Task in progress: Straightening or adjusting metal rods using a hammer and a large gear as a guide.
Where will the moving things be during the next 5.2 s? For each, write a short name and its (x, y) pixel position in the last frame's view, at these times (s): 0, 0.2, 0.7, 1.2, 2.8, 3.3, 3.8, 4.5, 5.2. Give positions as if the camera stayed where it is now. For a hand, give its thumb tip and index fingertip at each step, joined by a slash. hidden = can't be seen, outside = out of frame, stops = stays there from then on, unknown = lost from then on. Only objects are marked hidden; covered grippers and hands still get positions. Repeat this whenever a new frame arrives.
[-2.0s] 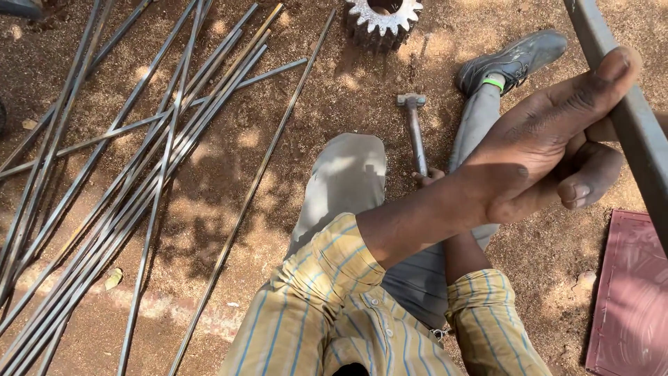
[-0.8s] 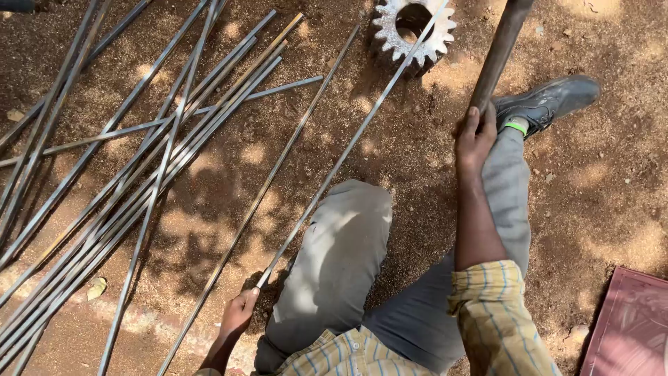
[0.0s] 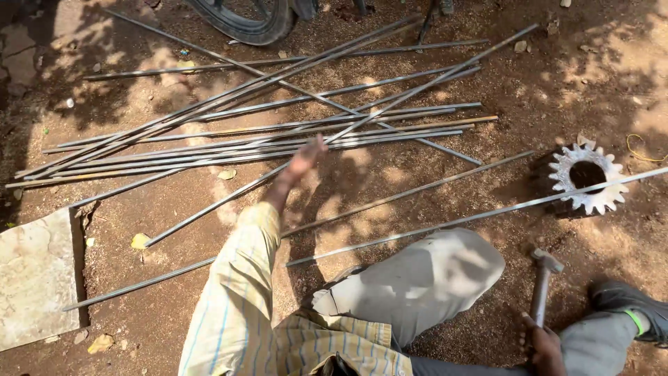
long gray square metal rod: (480, 216) (480, 216) (480, 216) (522, 231) (538, 284) hidden hidden (489, 259) (645, 346)
metal-handled hammer: (542, 289) (539, 296) (543, 305) (540, 328) outside outside outside outside outside
left hand: (318, 160)/(325, 136) outside (423, 149)/(422, 146) (433, 257)/(428, 245) (460, 256)/(442, 246) (539, 194)/(543, 152) outside (604, 253)/(574, 240) outside
right hand: (524, 313)/(522, 324) (518, 317)/(520, 327) (517, 324)/(522, 331) (520, 357)/(533, 358) outside unknown

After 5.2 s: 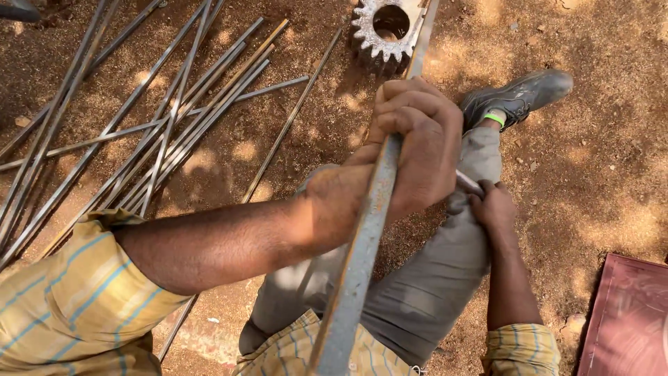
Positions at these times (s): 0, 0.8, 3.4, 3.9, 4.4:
long gray square metal rod: (385, 172) (330, 129) hidden hidden (325, 167)
metal-handled hammer: (467, 183) (402, 167) (425, 37) (431, 70) (437, 100)
left hand: (398, 87)/(387, 89) (257, 241)/(262, 245) unknown
right hand: (469, 197)/(481, 180) (403, 186)/(388, 191) (439, 62)/(446, 63) outside (433, 128)/(433, 137)

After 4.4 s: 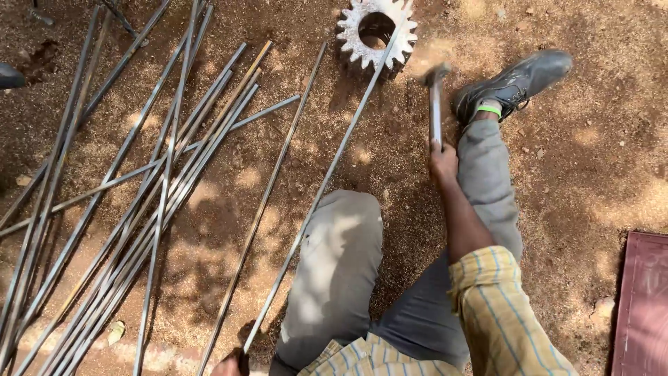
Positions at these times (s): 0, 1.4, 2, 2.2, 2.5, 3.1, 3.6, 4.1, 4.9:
long gray square metal rod: (324, 186) (573, 85) (563, 74) (516, 139) (338, 157) (358, 128) (335, 151) (335, 156) (342, 130)
metal-handled hammer: (435, 110) (419, 144) (421, 146) (418, 134) (423, 152) (423, 147) (467, 74) (431, 54) (408, 81)
left hand: (248, 336)/(247, 331) (570, 154)/(609, 153) (560, 128)/(607, 140) (456, 84)/(530, 108) (332, 184)/(335, 192) (340, 166)/(343, 172) (287, 245)/(290, 250) (283, 261)/(287, 268) (322, 188)/(324, 182)
right hand: (434, 139)/(434, 146) (422, 179)/(427, 185) (425, 180)/(429, 189) (424, 182)/(428, 191) (425, 183)/(429, 190) (427, 184)/(428, 185) (457, 126)/(453, 124) (430, 84)/(428, 86) (422, 117)/(428, 119)

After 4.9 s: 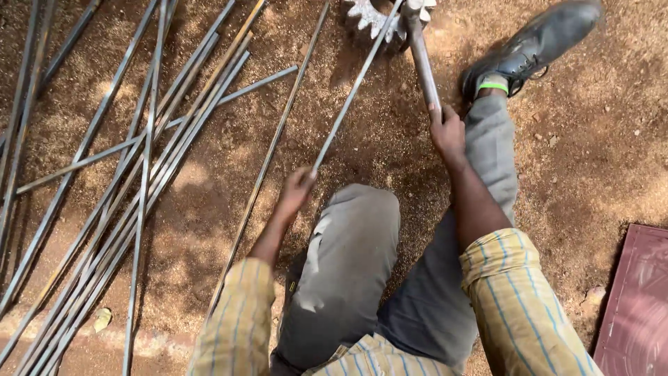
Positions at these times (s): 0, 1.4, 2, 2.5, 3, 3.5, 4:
long gray square metal rod: (342, 115) hidden (612, 92) (357, 111) (387, 53) (379, 61) (302, 114)
metal-handled hammer: (422, 63) (425, 57) (427, 42) (454, 47) (487, 36) (447, 32) (419, 63)
left hand: (316, 179)/(319, 171) outside outside (313, 200)/(319, 209) (365, 100)/(369, 111) (354, 115)/(358, 125) (369, 25)/(354, 25)
right hand: (433, 107)/(439, 108) (439, 121)/(435, 125) (428, 124)/(426, 125) (453, 100)/(436, 118) (477, 95)/(455, 111) (444, 85)/(437, 103) (425, 103)/(423, 124)

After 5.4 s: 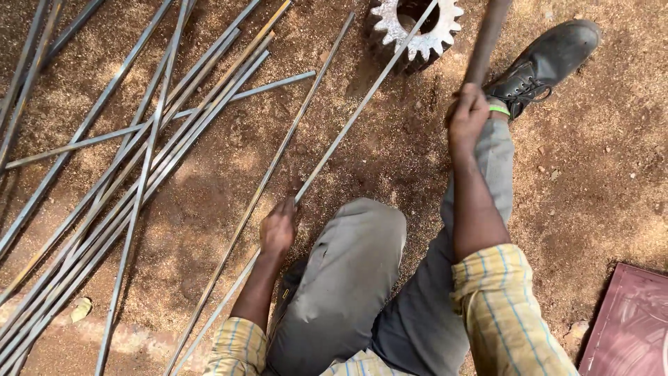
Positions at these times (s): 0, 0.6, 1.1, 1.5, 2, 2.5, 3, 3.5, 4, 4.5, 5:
long gray square metal rod: (329, 154) (234, 203) (317, 208) (322, 150) (326, 161) (362, 96) (420, 115) hidden hidden hidden (463, 114)
metal-handled hammer: (486, 42) (423, 70) (438, 74) (452, 77) (454, 54) (425, 78) (423, 91) (416, 83) (413, 87) (416, 86) (418, 76)
left hand: (285, 208)/(288, 196) (305, 138)/(297, 125) (379, 99)/(365, 78) (268, 218)/(276, 231) (243, 284)/(249, 272) (324, 164)/(321, 141) (408, 157)/(418, 144) outside outside outside (456, 112)/(483, 131)
right hand: (468, 90)/(455, 102) (423, 117)/(420, 139) (392, 127)/(410, 129) (447, 126)/(428, 145) (454, 90)/(443, 107) (426, 123)/(433, 141) (418, 127)/(419, 147) (410, 132)/(405, 150) (408, 134)/(402, 154) (410, 134)/(405, 156) (415, 131)/(407, 152)

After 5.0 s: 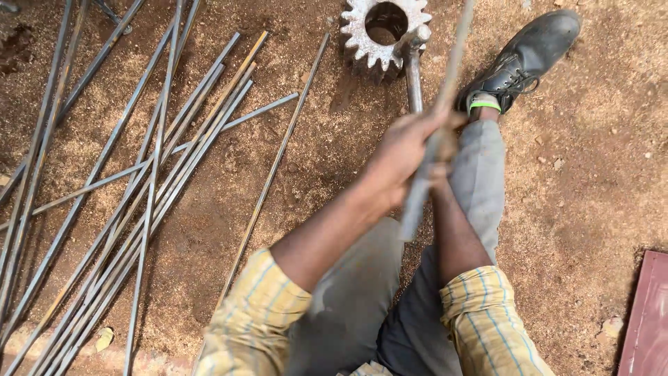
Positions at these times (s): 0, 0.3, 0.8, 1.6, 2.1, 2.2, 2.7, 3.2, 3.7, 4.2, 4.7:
long gray square metal rod: (443, 110) (449, 110) (635, 106) (351, 150) (349, 167) (348, 169) (353, 139) (611, 184) (448, 140) (388, 123) (356, 114)
metal-handled hammer: (413, 78) (419, 78) (422, 86) (443, 83) (492, 43) (450, 60) (431, 76) (428, 86) (424, 83) (424, 82) (434, 116)
left hand: (434, 109)/(465, 124) (445, 111)/(464, 130) (588, 23)/(660, 6) (280, 300)/(277, 306) (271, 339)/(262, 329) (270, 338)/(265, 340) (297, 250)/(297, 248) (569, 229)/(606, 134) outside (666, 193)/outside (315, 204)/(321, 208)
right hand: (416, 132)/(411, 153) (422, 131)/(413, 146) (428, 128)/(418, 124) (445, 128)/(430, 146) (472, 87)/(458, 98) (452, 98)/(447, 110) (433, 123)/(439, 139) (431, 133)/(430, 148) (427, 129)/(425, 145) (428, 132)/(426, 145) (435, 149)/(433, 166)

